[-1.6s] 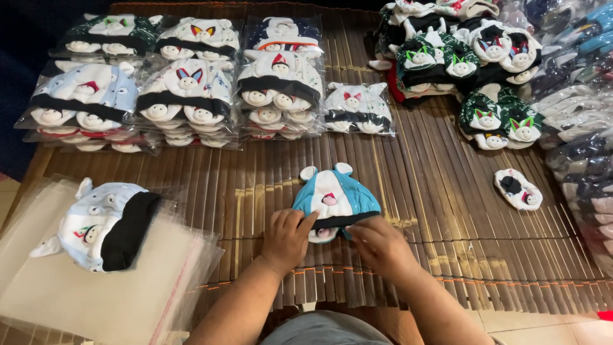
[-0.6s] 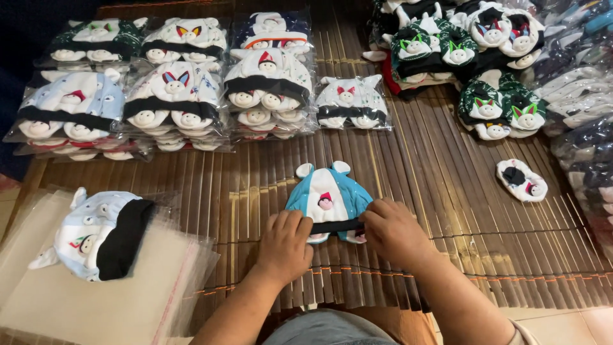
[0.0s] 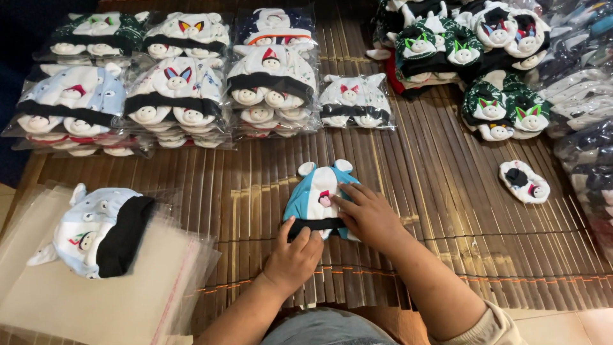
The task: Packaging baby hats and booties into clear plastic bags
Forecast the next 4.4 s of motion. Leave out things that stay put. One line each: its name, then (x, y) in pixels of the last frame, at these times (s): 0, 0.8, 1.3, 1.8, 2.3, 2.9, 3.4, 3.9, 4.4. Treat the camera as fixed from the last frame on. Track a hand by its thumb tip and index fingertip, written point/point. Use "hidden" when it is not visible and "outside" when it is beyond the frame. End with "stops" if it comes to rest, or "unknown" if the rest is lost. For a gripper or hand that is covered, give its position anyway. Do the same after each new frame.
clear plastic bag: hidden hidden hidden (111, 279) (99, 287) (151, 259) (233, 232) (243, 228) (250, 221)
left hand: (318, 241)/(320, 234) (318, 243)/(306, 207) (207, 263)/(184, 237) (158, 279)/(145, 268) (155, 269)/(149, 264) (175, 253)/(151, 239) (212, 240)/(184, 220) (283, 238)/(264, 209) (283, 236)/(267, 207)
right hand: (342, 215)/(334, 195) (323, 226)/(315, 198) (324, 227)/(320, 195) (265, 231)/(262, 192) (170, 269)/(151, 252) (227, 225)/(223, 220) (302, 204)/(304, 167) (305, 204)/(316, 173) (349, 210)/(374, 206)

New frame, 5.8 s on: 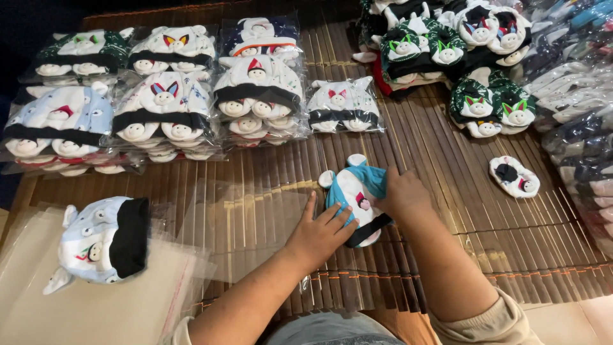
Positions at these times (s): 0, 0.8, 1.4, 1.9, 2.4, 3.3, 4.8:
teal and white baby hat with matching booties: (358, 199) (350, 195) (350, 196) (354, 197) (352, 198) (327, 254) (312, 239)
clear plastic bag: (257, 230) (257, 230) (256, 229) (243, 227) (238, 226) (237, 225) (269, 225)
left hand: (346, 227)/(356, 221) (341, 226)/(344, 214) (309, 248)/(297, 233) (283, 234)/(283, 219) (287, 242)/(285, 231) (288, 251)/(285, 222) (302, 254)/(301, 219)
right hand: (370, 206)/(392, 181) (347, 235)/(345, 208) (359, 230)/(347, 209) (363, 226)/(344, 214) (352, 233)/(347, 213) (357, 281)/(333, 255) (325, 272)/(335, 231)

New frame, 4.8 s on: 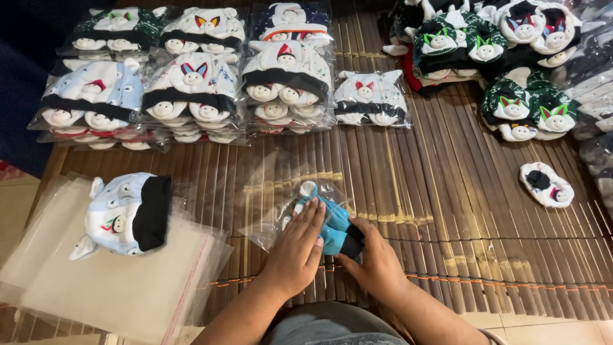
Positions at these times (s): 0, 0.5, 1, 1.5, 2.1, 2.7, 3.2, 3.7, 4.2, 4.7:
teal and white baby hat with matching booties: (329, 226) (340, 214) (337, 202) (338, 198) (342, 201) (335, 191) (345, 196) (344, 192) (340, 185) (333, 179)
clear plastic bag: (292, 206) (301, 197) (324, 193) (332, 193) (341, 196) (334, 190) (344, 201) (342, 197) (337, 190) (329, 187)
left hand: (321, 240)/(322, 204) (335, 244)/(339, 206) (360, 254)/(371, 215) (361, 253)/(370, 215) (369, 258)/(386, 226) (363, 250)/(374, 218) (342, 259)/(353, 228) (309, 239)/(309, 217) (307, 241)/(313, 217) (316, 242)/(316, 215)
right hand: (340, 259)/(354, 219) (350, 250)/(371, 217) (355, 244)/(368, 217) (346, 238)/(357, 208) (357, 259)/(351, 232) (338, 239)/(332, 209) (342, 256)/(338, 222) (330, 248)/(328, 215) (324, 236)/(321, 205) (323, 237)/(318, 204)

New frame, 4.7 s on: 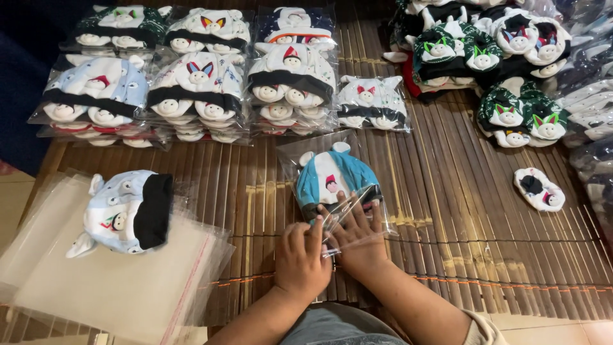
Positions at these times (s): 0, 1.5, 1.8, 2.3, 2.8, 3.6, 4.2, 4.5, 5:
teal and white baby hat with matching booties: (336, 182) (338, 171) (337, 170) (336, 170) (336, 170) (341, 202) (341, 195) stops
clear plastic bag: (335, 190) (339, 187) (339, 190) (337, 189) (338, 189) (344, 223) stops
left hand: (320, 244)/(320, 218) (358, 248)/(368, 225) (331, 246)/(334, 217) (333, 255)/(325, 214) (299, 207)/(288, 187) (296, 224)/(290, 200) (341, 205)/(331, 169) (339, 206)/(327, 169) (339, 204)/(326, 168)
right hand: (326, 240)/(321, 207) (321, 212)/(322, 188) (322, 218)/(320, 190) (341, 259)/(329, 224) (392, 188)/(391, 187) (396, 230)/(395, 228) (345, 200)/(346, 170) stops

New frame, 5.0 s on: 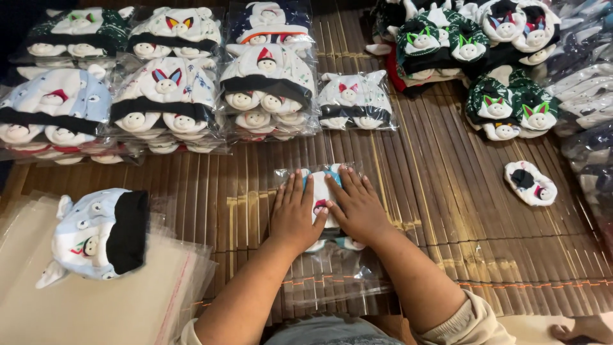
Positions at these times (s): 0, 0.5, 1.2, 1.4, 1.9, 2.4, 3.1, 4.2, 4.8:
left hand: (325, 212)/(310, 176) (320, 242)/(315, 194) (311, 246)/(311, 208) (311, 242)/(310, 207) (312, 252)/(311, 206) (327, 203)/(318, 168) (322, 210)/(308, 172) (323, 209)/(303, 172) (321, 203)/(302, 169)
right hand: (329, 203)/(328, 176) (341, 243)/(336, 197) (356, 258)/(343, 209) (353, 252)/(343, 208) (358, 255)/(345, 207) (330, 199)/(327, 170) (327, 202)/(326, 174) (326, 196)/(340, 168) (325, 196)/(346, 166)

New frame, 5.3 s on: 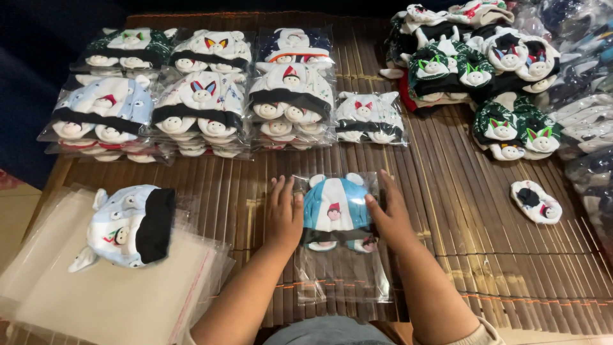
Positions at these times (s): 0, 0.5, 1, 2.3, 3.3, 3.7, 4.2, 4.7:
clear plastic bag: (340, 235) (341, 240) (343, 245) (340, 242) (338, 241) (338, 237) (342, 224) (342, 211)
left hand: (301, 198)/(294, 179) (296, 254)/(292, 255) (296, 267)/(296, 267) (294, 269)/(295, 267) (293, 265)/(294, 262) (290, 264)/(295, 262) (295, 257)/(297, 254) (298, 253)/(298, 252)
right hand: (365, 200)/(380, 174) (399, 251)/(395, 252) (393, 265)/(393, 259) (390, 265)/(388, 262) (385, 262)/(380, 262) (391, 261)/(386, 259) (403, 257)/(399, 254) (394, 256)/(392, 250)

